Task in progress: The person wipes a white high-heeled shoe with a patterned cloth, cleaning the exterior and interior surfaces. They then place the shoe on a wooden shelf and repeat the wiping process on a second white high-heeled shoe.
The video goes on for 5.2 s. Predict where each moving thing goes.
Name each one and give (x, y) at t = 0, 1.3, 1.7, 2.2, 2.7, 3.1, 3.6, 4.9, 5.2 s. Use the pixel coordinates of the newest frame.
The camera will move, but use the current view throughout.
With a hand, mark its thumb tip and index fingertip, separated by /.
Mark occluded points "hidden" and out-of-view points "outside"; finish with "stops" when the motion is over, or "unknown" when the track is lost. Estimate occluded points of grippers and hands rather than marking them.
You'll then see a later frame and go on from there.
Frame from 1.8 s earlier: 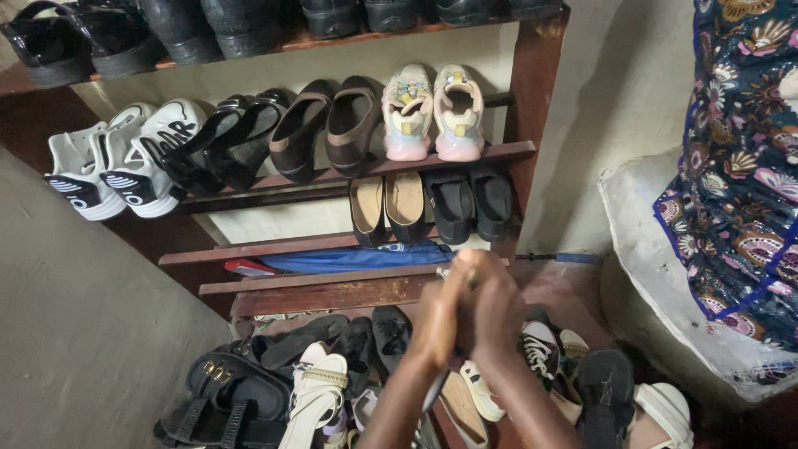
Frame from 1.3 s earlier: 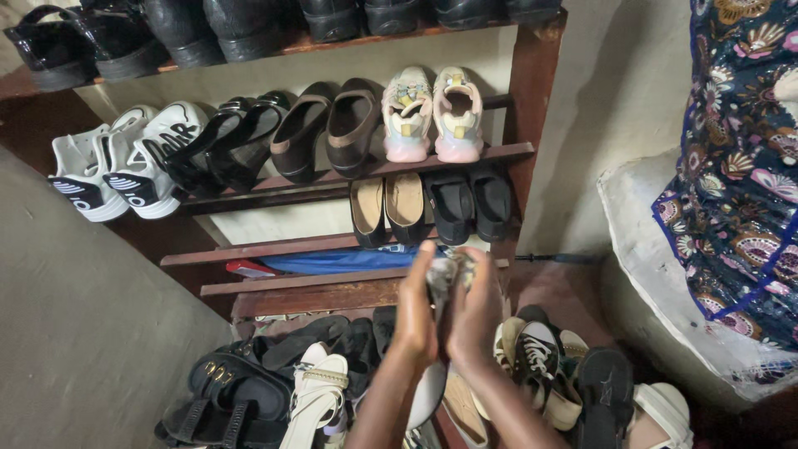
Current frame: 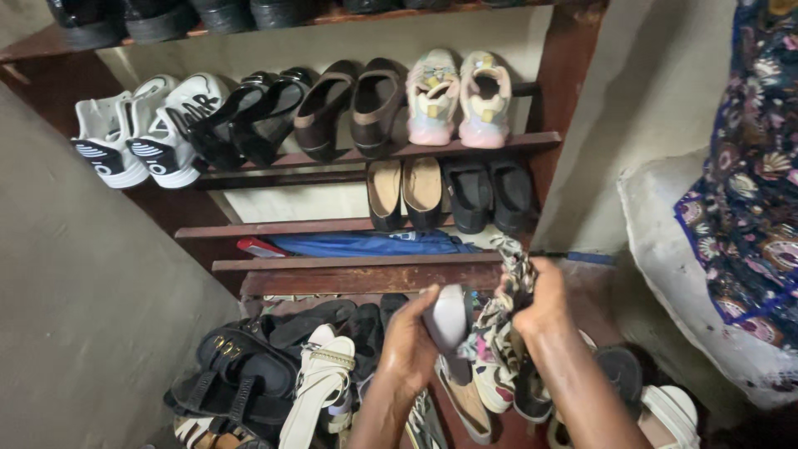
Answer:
pale grey-white pointed shoe: (449, 327) (419, 300) (418, 293) (433, 295) (436, 286) (422, 293) (414, 296) (388, 293) (386, 293)
floral patterned cloth: (501, 314) (495, 313) (492, 293) (471, 340) (468, 300) (488, 290) (405, 290) (386, 277) (385, 277)
left hand: (430, 289)/(445, 287) (456, 318)/(441, 298) (454, 334)/(440, 298) (455, 372)/(468, 318) (437, 308)/(445, 308) (414, 289)/(431, 289) (407, 307)/(423, 305) (384, 301)/(401, 305) (385, 299)/(402, 295)
right hand: (528, 260)/(514, 261) (520, 270)/(503, 267) (517, 260)/(499, 253) (466, 289)/(458, 275) (451, 275)/(449, 275) (491, 266)/(482, 265) (403, 303)/(408, 277) (404, 322)/(394, 291) (402, 317)/(397, 291)

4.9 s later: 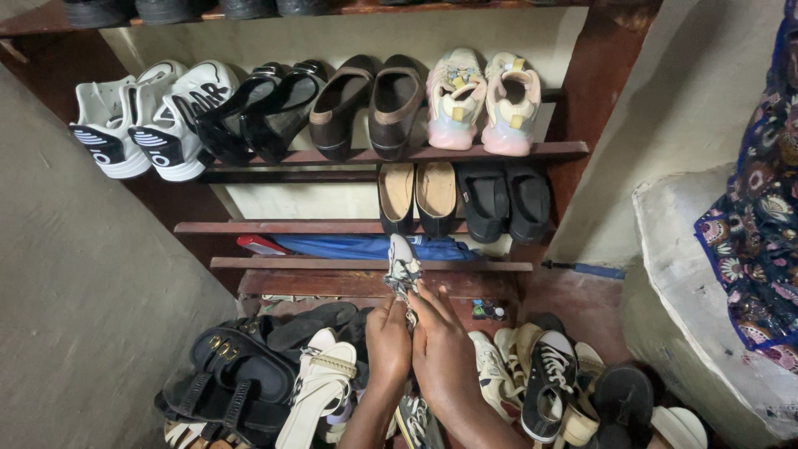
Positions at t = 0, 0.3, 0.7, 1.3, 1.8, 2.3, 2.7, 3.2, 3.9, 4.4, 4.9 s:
pale grey-white pointed shoe: (404, 293) (403, 293) (425, 288) (447, 296) (435, 309) (427, 313) (413, 309) (427, 323) (393, 305) (399, 274) (378, 299)
floral patterned cloth: (405, 277) (404, 277) (429, 263) (482, 267) (476, 279) (454, 267) (438, 279) (447, 278) (420, 294) (435, 357) (440, 404)
left hand: (400, 302)/(417, 306) (402, 299)/(418, 296) (425, 300)/(441, 308) (469, 324)/(468, 316) (399, 293)/(434, 289) (390, 289)/(432, 280) (373, 286)/(415, 281) (393, 288)/(430, 298) (357, 280)/(393, 294) (384, 280)/(354, 251) (335, 278)/(373, 282)
right hand: (423, 325)/(414, 293) (421, 320)/(416, 292) (445, 304)/(438, 268) (472, 286)/(474, 257) (465, 290)/(457, 267) (453, 290)/(456, 248) (440, 290)/(455, 256) (434, 313)/(424, 282) (428, 331)/(409, 312) (442, 334)/(438, 345) (397, 341)/(407, 360)

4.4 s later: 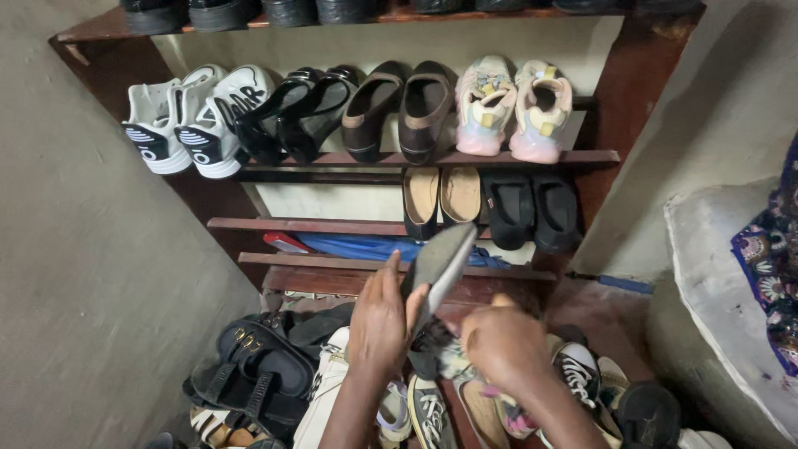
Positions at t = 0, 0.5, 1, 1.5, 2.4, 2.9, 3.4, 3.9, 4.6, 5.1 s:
pale grey-white pointed shoe: (434, 277) (402, 300) (406, 281) (424, 256) (353, 258) (365, 204) (362, 198) (366, 201) (386, 205) (386, 205)
pale grey-white pointed shoe: (481, 412) (481, 412) (481, 412) (481, 412) (481, 412) (481, 412) (481, 412) (481, 412) (481, 412) (523, 331)
floral patterned cloth: (464, 362) (468, 409) (444, 387) (435, 369) (445, 370) (454, 354) (469, 349) (487, 345) (506, 296) (517, 312)
left hand: (419, 281)/(389, 252) (368, 277)/(403, 284) (385, 288)/(408, 298) (420, 318)/(418, 313) (359, 308)/(363, 314) (360, 233)/(368, 236) (340, 223)/(355, 237) (340, 228)/(350, 233) (457, 408)/(455, 411) (458, 422)/(457, 425)
right hand: (473, 340)/(467, 350) (427, 343)/(435, 363) (448, 320)/(453, 334) (441, 304)/(438, 310) (447, 308)/(461, 289) (458, 292)/(467, 278) (474, 290)/(481, 278) (496, 277)/(500, 275) (527, 254)/(523, 263) (540, 262)/(535, 272)

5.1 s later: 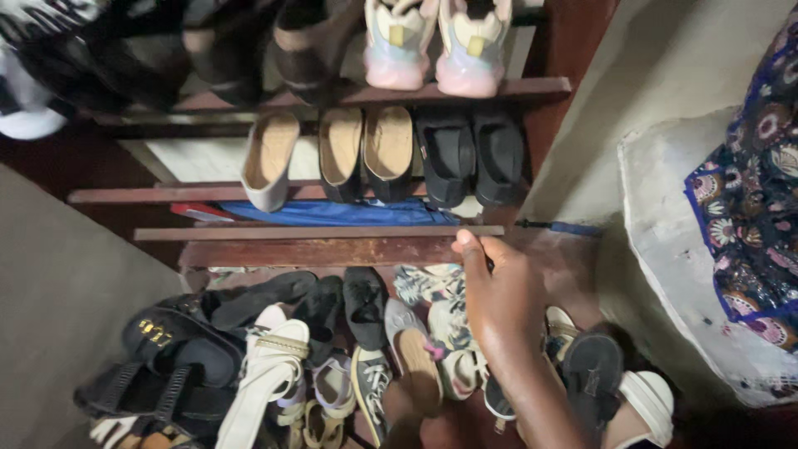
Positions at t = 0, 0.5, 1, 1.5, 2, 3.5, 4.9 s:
pale grey-white pointed shoe: (413, 353) (404, 294) (470, 278) (471, 294) (468, 311) (275, 350) (306, 420)
floral patterned cloth: (439, 299) (462, 388) (449, 313) (453, 334) (452, 345) (405, 391) (397, 278)
left hand: (414, 394)/(413, 397) (385, 332)/(386, 317) (373, 303)/(317, 251) (385, 348)/(359, 251) (360, 300)/(359, 266) (306, 284)/(365, 272) (327, 282)/(396, 276)
right hand: (463, 236)/(462, 246) (440, 307)/(454, 305) (491, 268)/(502, 257) (479, 264)/(481, 254) (478, 260)/(478, 251) (380, 306)/(381, 306) (386, 335)/(371, 303)

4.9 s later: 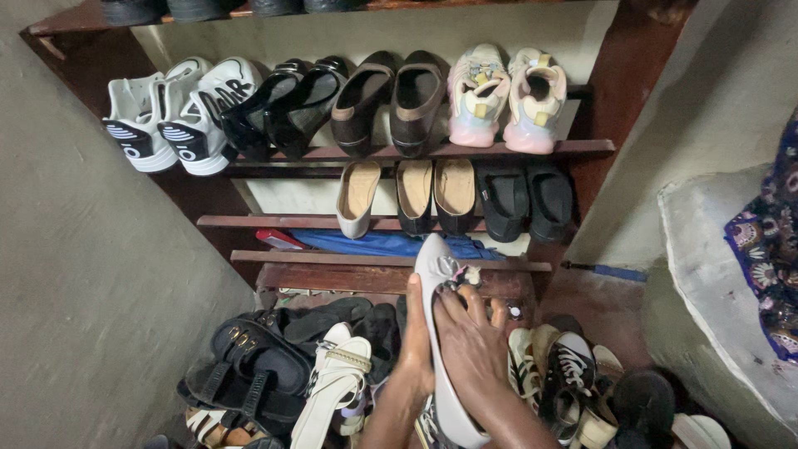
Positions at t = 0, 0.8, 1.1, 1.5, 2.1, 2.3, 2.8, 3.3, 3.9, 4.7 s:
pale grey-white pointed shoe: (446, 337) (428, 326) (420, 325) (445, 340) (426, 330) (425, 338) (455, 344) (424, 330) (436, 337) (418, 327)
floral patterned cloth: (461, 282) (438, 305) (432, 291) (482, 308) (439, 307) (440, 287) (491, 310) (429, 305) (463, 303) (453, 285)
left hand: (408, 280)/(457, 282) (384, 272)/(431, 271) (376, 271)/(427, 271) (414, 278)/(457, 288) (387, 274)/(438, 279) (389, 273)/(436, 279) (428, 285)/(474, 293) (385, 276)/(437, 282) (402, 275)/(446, 278) (369, 274)/(412, 274)
right hand: (452, 327)/(438, 302) (441, 319)/(445, 297) (433, 331)/(415, 312) (445, 327)/(440, 296) (444, 339)/(421, 309) (439, 338)/(411, 299) (459, 325)/(459, 309) (449, 343)/(422, 303) (445, 338)/(440, 311) (469, 306)/(469, 278)

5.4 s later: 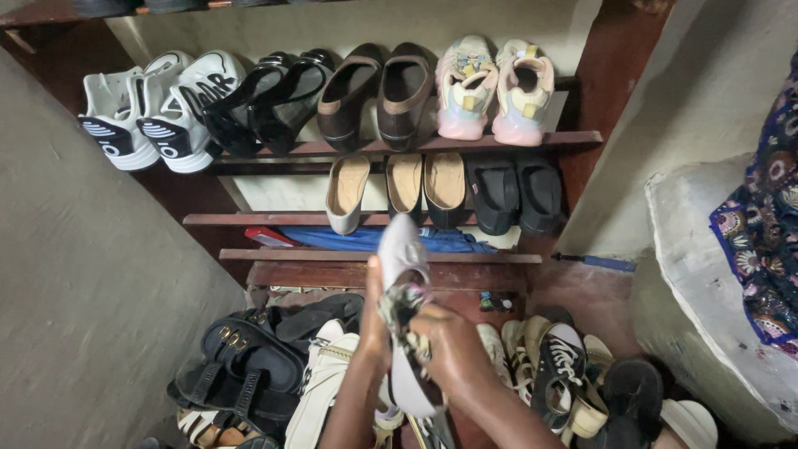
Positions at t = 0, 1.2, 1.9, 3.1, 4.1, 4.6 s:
pale grey-white pointed shoe: (408, 314) (410, 308) (449, 288) (467, 294) (473, 291) (388, 279)
floral patterned cloth: (405, 312) (417, 317) hidden hidden hidden (424, 321)
left hand: (366, 265)/(414, 271) (372, 261)/(419, 267) (429, 280)/(435, 275) (467, 304)/(449, 269) (477, 305)/(453, 262) (342, 261)/(374, 249)
right hand: (423, 348)/(410, 331) (418, 336)/(415, 314) (431, 371)/(416, 353) (423, 367)/(415, 347) (431, 359)/(421, 339) (440, 325)/(424, 310)

